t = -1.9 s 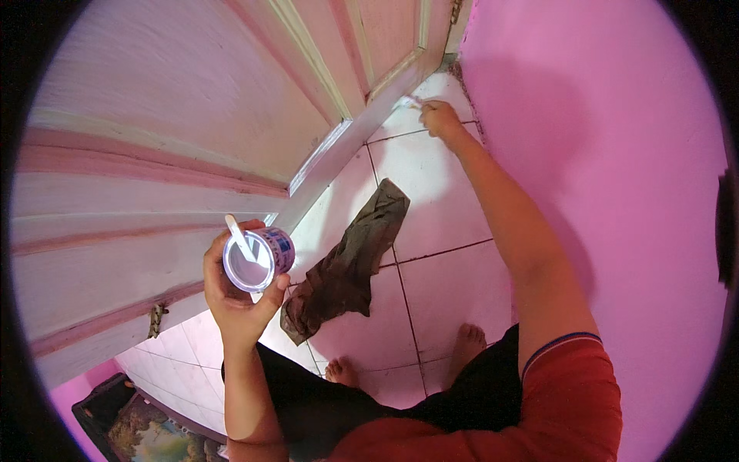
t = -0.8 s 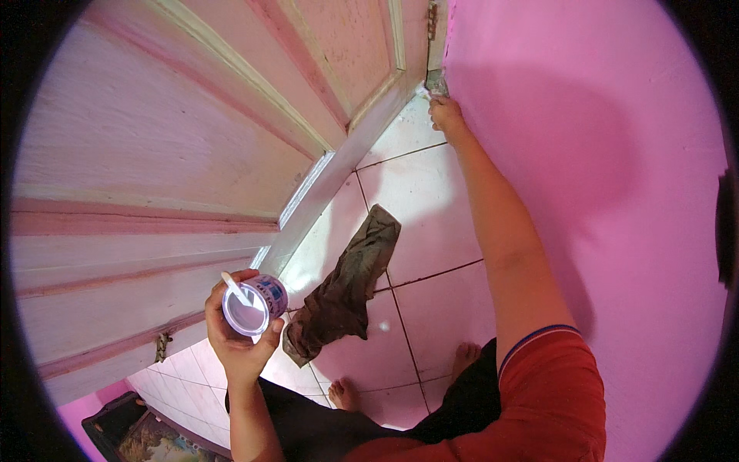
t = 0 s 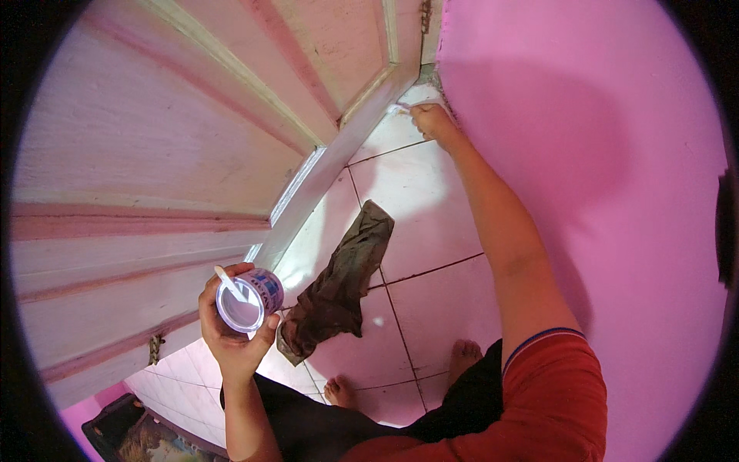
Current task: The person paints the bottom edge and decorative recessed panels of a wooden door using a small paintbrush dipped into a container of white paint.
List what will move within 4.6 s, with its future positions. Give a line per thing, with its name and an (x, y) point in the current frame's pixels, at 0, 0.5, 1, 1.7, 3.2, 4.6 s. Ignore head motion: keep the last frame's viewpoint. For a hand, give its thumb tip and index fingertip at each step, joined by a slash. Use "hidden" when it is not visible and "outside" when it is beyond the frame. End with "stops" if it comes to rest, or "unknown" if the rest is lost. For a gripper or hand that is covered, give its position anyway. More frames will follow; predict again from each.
small paint can with stir stick: (248, 300) (252, 292) (245, 293) (236, 293) (234, 287) (242, 286)
small paintbrush: (408, 109) (426, 85) (424, 81) (403, 97) (397, 72) (415, 79)
right hand: (409, 110)/(407, 116) (431, 92)/(431, 88) (426, 88)/(427, 80) (411, 100)/(406, 100) (403, 75)/(401, 71) (421, 90)/(424, 83)

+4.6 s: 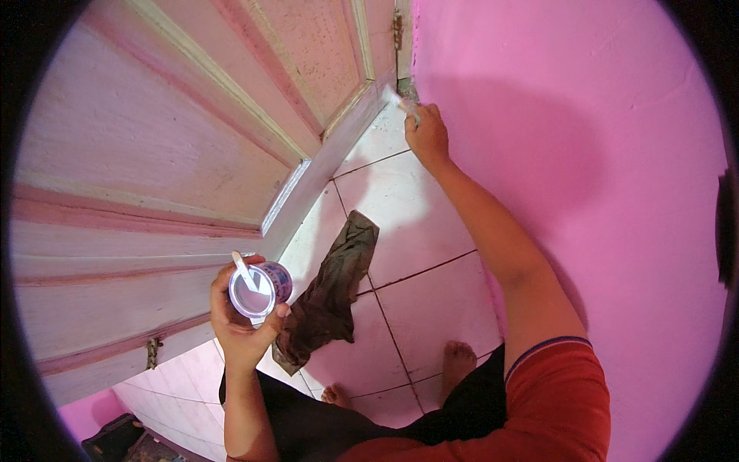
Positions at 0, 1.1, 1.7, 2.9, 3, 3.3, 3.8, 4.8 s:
small paint can with stir stick: (259, 289) (248, 297) (253, 289) (244, 299) (243, 299) (245, 298) (247, 294) (252, 293)
small paintbrush: (404, 106) (376, 127) (388, 118) (399, 97) (392, 105) (414, 92) (412, 97) (361, 159)
right hand: (410, 116)/(412, 109) (384, 135)/(385, 125) (398, 124)/(397, 113) (401, 107)/(404, 99) (400, 111)/(401, 103) (412, 104)/(414, 97) (411, 106)/(412, 99) (372, 172)/(364, 159)

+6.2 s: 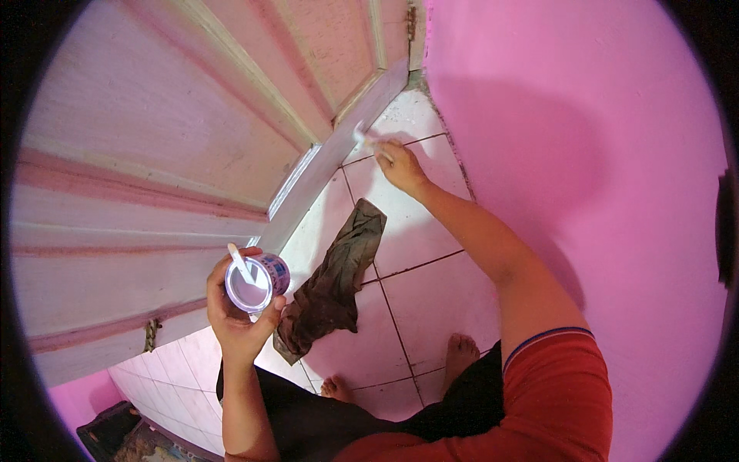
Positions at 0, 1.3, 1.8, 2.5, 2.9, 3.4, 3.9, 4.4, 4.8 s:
small paint can with stir stick: (256, 283) (285, 262) (293, 269) (296, 268) (294, 268) (285, 268) (278, 272) (277, 276) (288, 267)
small paintbrush: (372, 144) (290, 205) (281, 247) (291, 220) (289, 234) (316, 185) (400, 123) (428, 122) (376, 178)
left hand: (285, 302)/(238, 257) (309, 280)/(274, 239) (315, 290)/(282, 248) (317, 289)/(284, 247) (318, 289)/(283, 246) (311, 288)/(273, 248) (300, 290)/(265, 253) (299, 296)/(261, 258) (311, 288)/(274, 247)
right hand: (381, 158)/(374, 148) (294, 138)/(303, 139) (274, 223)/(285, 215) (284, 173)/(297, 175) (285, 202)/(294, 198) (325, 124)/(333, 145) (422, 102)/(425, 109) (430, 127)/(432, 134) (397, 169)/(401, 170)

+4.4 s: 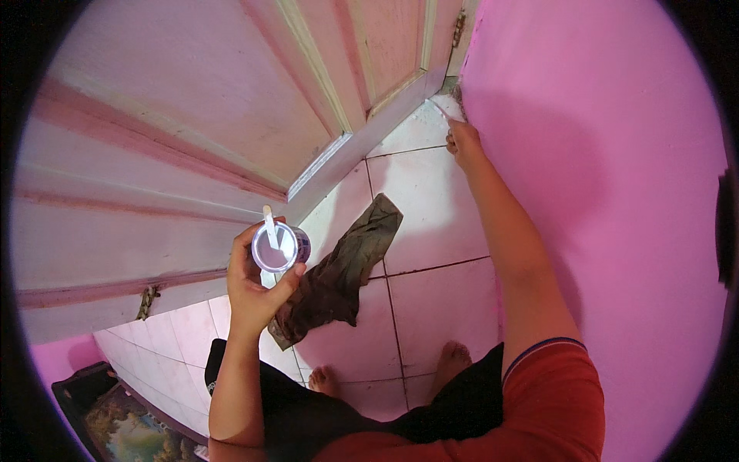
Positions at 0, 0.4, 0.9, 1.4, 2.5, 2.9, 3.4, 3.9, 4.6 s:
small paint can with stir stick: (279, 247) (292, 240) (282, 245) (278, 246) (245, 246) (233, 257) (236, 257) (240, 255) (243, 253)
small paintbrush: (445, 114) (386, 162) (431, 114) (398, 141) (412, 137) (366, 176) (339, 201) (396, 137) (394, 140)
left hand: (300, 270)/(265, 227) (312, 263)/(280, 218) (306, 265)/(272, 221) (300, 267)/(266, 222) (268, 268)/(225, 224) (259, 274)/(215, 232) (261, 275)/(218, 232) (264, 273)/(222, 228) (268, 272)/(226, 228)
right hand: (446, 120)/(447, 127) (408, 156)/(412, 157) (431, 124)/(431, 126) (407, 145)/(408, 147) (400, 158)/(402, 154) (368, 184)/(371, 180) (352, 199)/(353, 200) (396, 153)/(398, 152) (392, 163)/(393, 158)

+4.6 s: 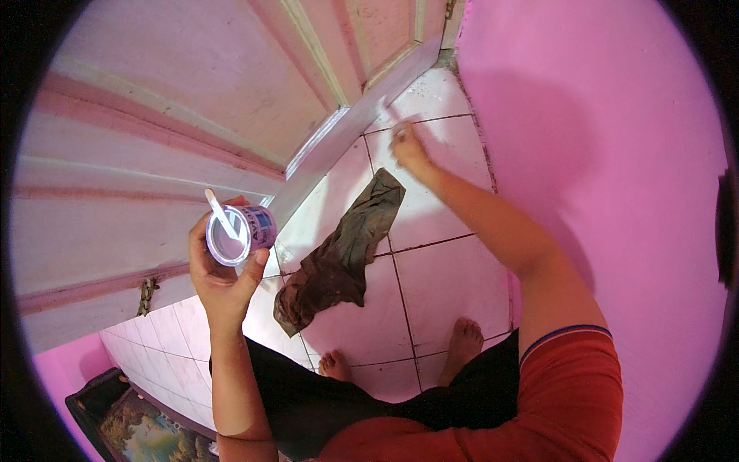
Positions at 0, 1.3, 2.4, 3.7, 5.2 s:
small paint can with stir stick: (240, 233) (229, 238) (228, 238) (291, 208) hidden
small paintbrush: (391, 115) (313, 205) (325, 195) (267, 163) (314, 138)
left hand: (267, 252)/(221, 210) (262, 250)/(214, 208) (258, 255)/(210, 214) (314, 232)/(277, 185) unknown
right hand: (391, 139)/(392, 134) (333, 206)/(335, 196) (347, 199)/(347, 191) (281, 104)/(285, 102) (337, 70)/(340, 86)

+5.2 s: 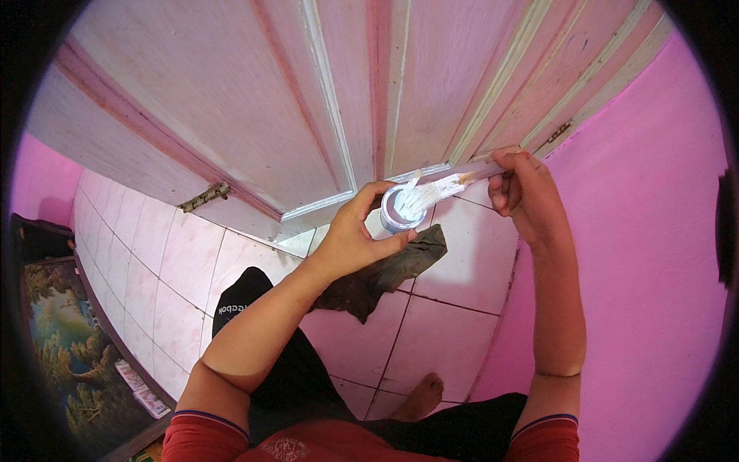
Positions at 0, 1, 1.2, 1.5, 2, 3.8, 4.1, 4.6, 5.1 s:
small paintbrush: (460, 181) (535, 165) (520, 168) (530, 168) (535, 166) (515, 169) (478, 179) (530, 168) (495, 185)
right hand: (504, 152)/(497, 162) (548, 173)/(548, 176) (532, 177)/(532, 179) (542, 178)/(540, 179) (544, 176)/(542, 176) (528, 179)/(524, 178) (498, 185)/(494, 186) (535, 177)/(532, 175) (503, 188)/(498, 189)

